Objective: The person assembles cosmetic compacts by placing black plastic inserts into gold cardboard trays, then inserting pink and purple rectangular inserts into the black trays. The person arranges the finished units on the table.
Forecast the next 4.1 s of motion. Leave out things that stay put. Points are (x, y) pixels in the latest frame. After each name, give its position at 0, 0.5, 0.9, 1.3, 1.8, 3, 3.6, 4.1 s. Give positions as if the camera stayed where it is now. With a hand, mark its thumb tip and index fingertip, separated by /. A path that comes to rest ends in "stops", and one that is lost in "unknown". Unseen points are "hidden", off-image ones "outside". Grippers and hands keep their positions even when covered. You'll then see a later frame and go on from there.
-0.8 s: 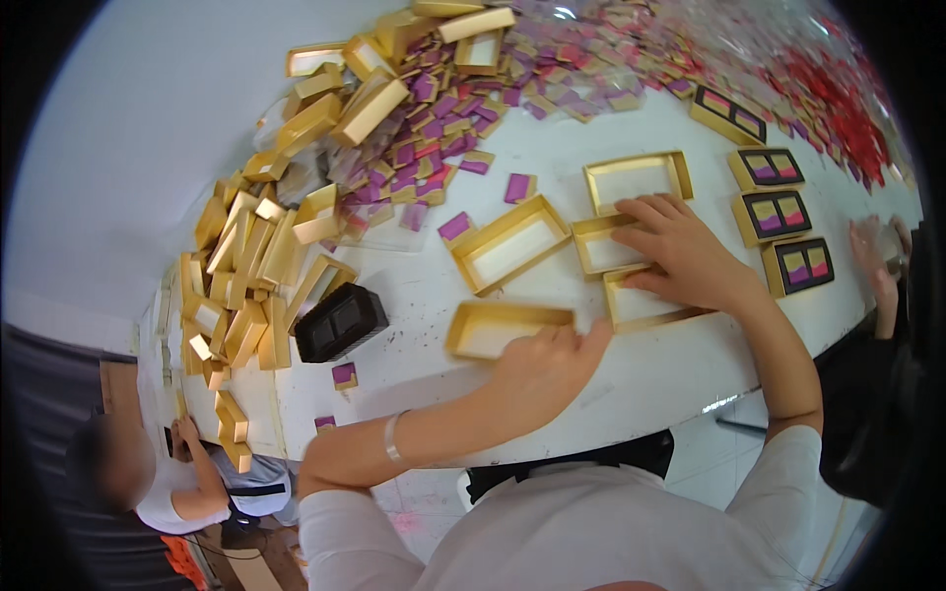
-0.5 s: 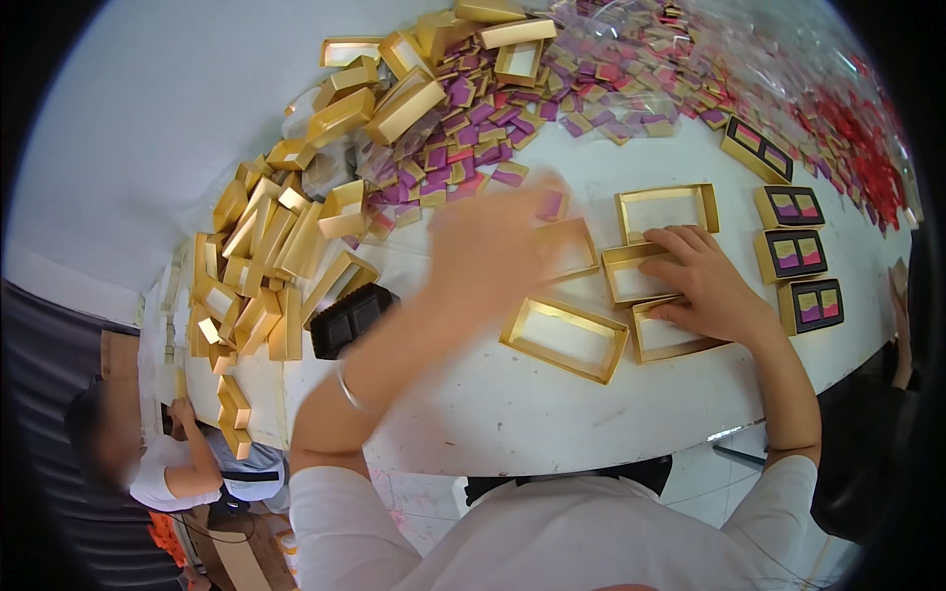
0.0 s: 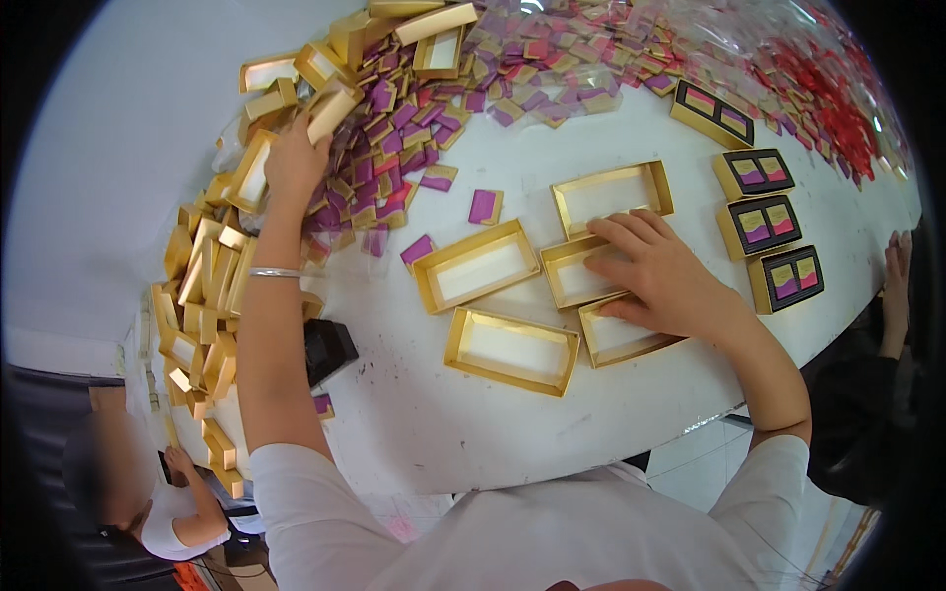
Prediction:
gold cardboard tray: (330, 111) (458, 435) (507, 422) stops
black plastic insert: (325, 350) (325, 350) (325, 350) (311, 343) (427, 310) (475, 246) (462, 261) (462, 261)
black plastic insert: hidden hidden hidden hidden hidden (303, 364) (314, 355) (351, 359)
left hand: (325, 134)/(302, 112) (415, 417)/(416, 405) (482, 386)/(459, 373) (301, 385)/(290, 380) (341, 321)/(359, 303) (457, 287)/(447, 225) (313, 400)/(296, 384) (300, 378)/(296, 377)
right hand: (610, 308)/(601, 266) (614, 300)/(600, 259) (617, 293)/(595, 246) (478, 330)/(445, 310) (456, 314)/(357, 325) (542, 245)/(503, 234) (533, 269)/(502, 262) (502, 346)/(419, 381)

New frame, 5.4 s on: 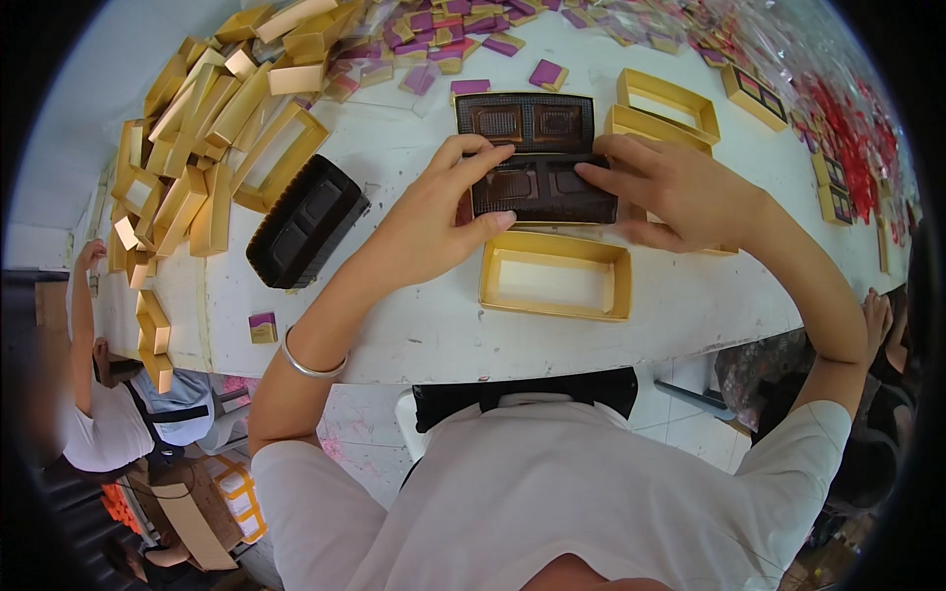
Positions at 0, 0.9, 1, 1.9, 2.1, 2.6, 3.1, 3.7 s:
black plastic insert: (305, 222) (308, 212) (300, 216) (607, 296) (598, 300) (571, 283) stops
left hand: (510, 221)/(513, 154) (323, 250)/(303, 216) (308, 261)/(295, 246) (504, 264)/(480, 222) (501, 370)/(512, 268) (520, 325)/(537, 243) (516, 326)/(539, 256) (306, 287)/(300, 262)
right hand: (628, 214)/(593, 171) (659, 262)/(655, 173) (672, 273)/(659, 187) (656, 334)/(644, 259) (646, 339)/(638, 266) (629, 333)/(603, 261) (627, 357)/(617, 285) (678, 301)/(691, 220)

